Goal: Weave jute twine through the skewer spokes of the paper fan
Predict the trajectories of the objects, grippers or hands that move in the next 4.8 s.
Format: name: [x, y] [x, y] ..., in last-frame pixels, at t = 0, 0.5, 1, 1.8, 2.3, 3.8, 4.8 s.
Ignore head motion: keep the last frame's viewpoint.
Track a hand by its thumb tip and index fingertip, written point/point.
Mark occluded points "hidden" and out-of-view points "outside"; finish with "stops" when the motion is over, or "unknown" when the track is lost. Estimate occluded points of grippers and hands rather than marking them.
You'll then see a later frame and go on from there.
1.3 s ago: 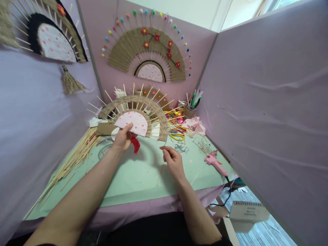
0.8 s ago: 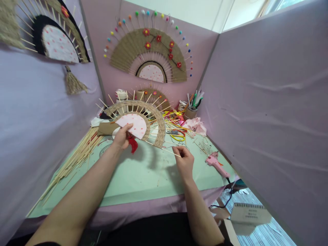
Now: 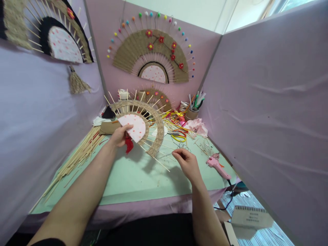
paper fan with skewer spokes, jute band and red tassel: [137, 121] [146, 127] [141, 123] [141, 123] [143, 124] [140, 125] [145, 134]
thin gray twine strand: [169, 154] [170, 153] [167, 147] [169, 147] [177, 148] [170, 151] [170, 153]
left hand: [134, 127]/[133, 125] [141, 130]/[142, 127] [137, 127]/[136, 124] [137, 127]/[137, 123] [139, 128]/[140, 125] [134, 128]/[135, 126] [138, 134]/[140, 131]
right hand: [173, 152]/[173, 155] [166, 150]/[164, 153] [164, 153]/[170, 140] [170, 151]/[172, 144] [181, 148]/[179, 149] [174, 150]/[176, 155] [169, 151]/[169, 158]

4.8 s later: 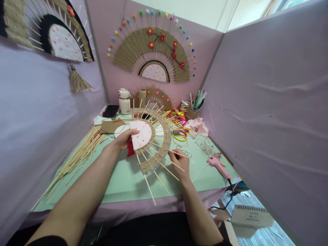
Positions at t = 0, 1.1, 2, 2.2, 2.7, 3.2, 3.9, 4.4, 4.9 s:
paper fan with skewer spokes, jute band and red tassel: [146, 133] [145, 128] [145, 132] [149, 137] [146, 135] [144, 136] [147, 139] [150, 143] [149, 143]
thin gray twine strand: [171, 152] [169, 151] [171, 151] [172, 151] [175, 145] [176, 148] [180, 148] [180, 148] [183, 150]
left hand: [139, 133]/[141, 130] [137, 122]/[138, 123] [139, 125]/[140, 127] [144, 129]/[146, 130] [141, 127]/[142, 130] [141, 127]/[140, 130] [144, 130]/[145, 132] [150, 134]/[150, 136] [149, 134]/[148, 136]
right hand: [169, 150]/[170, 157] [172, 151]/[172, 154] [174, 150]/[175, 155] [172, 150]/[173, 156] [179, 148]/[177, 149] [183, 148]/[181, 149] [184, 148]/[182, 150] [183, 147]/[182, 150] [188, 148]/[189, 151]

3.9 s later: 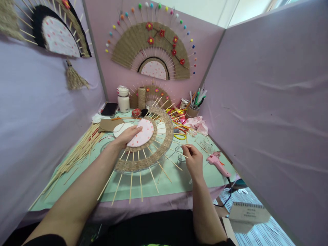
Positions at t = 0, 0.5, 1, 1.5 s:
thin gray twine strand: [179, 146] [180, 147] [183, 148] [189, 151]
left hand: [143, 128]/[144, 130] [149, 133]/[150, 134] [148, 132]/[148, 134] [150, 134]/[150, 136]
right hand: [183, 146]/[181, 149] [183, 145]/[181, 148] [188, 147]/[189, 149] [195, 148]/[195, 149]

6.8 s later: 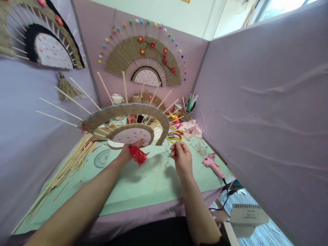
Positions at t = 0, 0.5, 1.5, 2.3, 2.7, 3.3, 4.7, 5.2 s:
paper fan with skewer spokes, jute band and red tassel: [134, 132] [128, 124] [131, 124] [131, 124] [135, 125] [133, 125] [127, 120] [129, 121]
thin gray twine strand: [171, 146] [176, 143] [183, 143] [167, 147] [169, 147] [168, 147] [172, 147] [160, 153]
right hand: [177, 142]/[174, 145] [180, 147]/[178, 147] [188, 148]/[186, 148] [170, 155]/[166, 152] [171, 155]/[168, 151] [171, 156]/[169, 151] [177, 153]/[174, 152] [159, 158]/[156, 158]

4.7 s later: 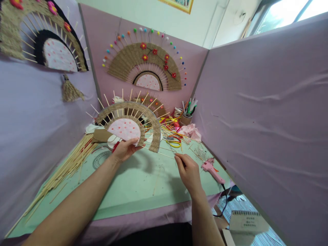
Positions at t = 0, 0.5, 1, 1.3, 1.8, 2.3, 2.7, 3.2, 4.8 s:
paper fan with skewer spokes, jute band and red tassel: [128, 123] [130, 124] [129, 124] [133, 126] [129, 124] [128, 123] [127, 122] [130, 124] [143, 134]
thin gray twine strand: [172, 150] [160, 157] [159, 155] [162, 157] [165, 154] [161, 158] [161, 158] [165, 160] hidden
left hand: [138, 139]/[141, 133] [143, 142]/[144, 133] [139, 139]/[141, 134] [139, 140]/[142, 137] [138, 140]/[141, 138] [137, 140]/[139, 134] [137, 139]/[138, 130] [135, 140]/[136, 136] [143, 145]/[145, 140]
right hand: [177, 157]/[174, 156] [159, 161]/[156, 161] [160, 159]/[156, 159] [164, 156]/[163, 163] [170, 155]/[166, 158] [165, 162]/[163, 163] [166, 162]/[164, 163] [171, 158]/[172, 158] unknown

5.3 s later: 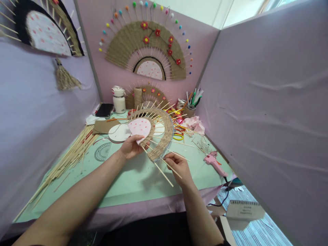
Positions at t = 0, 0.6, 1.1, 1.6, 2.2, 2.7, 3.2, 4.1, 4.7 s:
paper fan with skewer spokes, jute band and red tassel: [146, 126] [139, 122] [138, 123] [149, 132] [144, 123] [146, 105] [123, 110] [100, 122] [109, 117]
thin gray twine strand: [164, 159] [168, 154] [169, 152] [166, 155] hidden hidden hidden [169, 108] [193, 90]
left hand: [143, 138]/[148, 133] [139, 134]/[142, 131] [135, 133]/[140, 126] [145, 141]/[150, 139] [135, 125]/[145, 126] [126, 120]/[133, 132] [125, 121]/[122, 111] [80, 101]/[90, 93] [85, 76]/[99, 72]
right hand: [164, 158]/[164, 161] [173, 154]/[171, 157] [175, 150]/[174, 152] [172, 142]/[171, 143] [159, 120]/[155, 119] [159, 100]/[160, 102] [136, 106]/[138, 112] [176, 109]/[175, 111] [209, 98]/[207, 101]

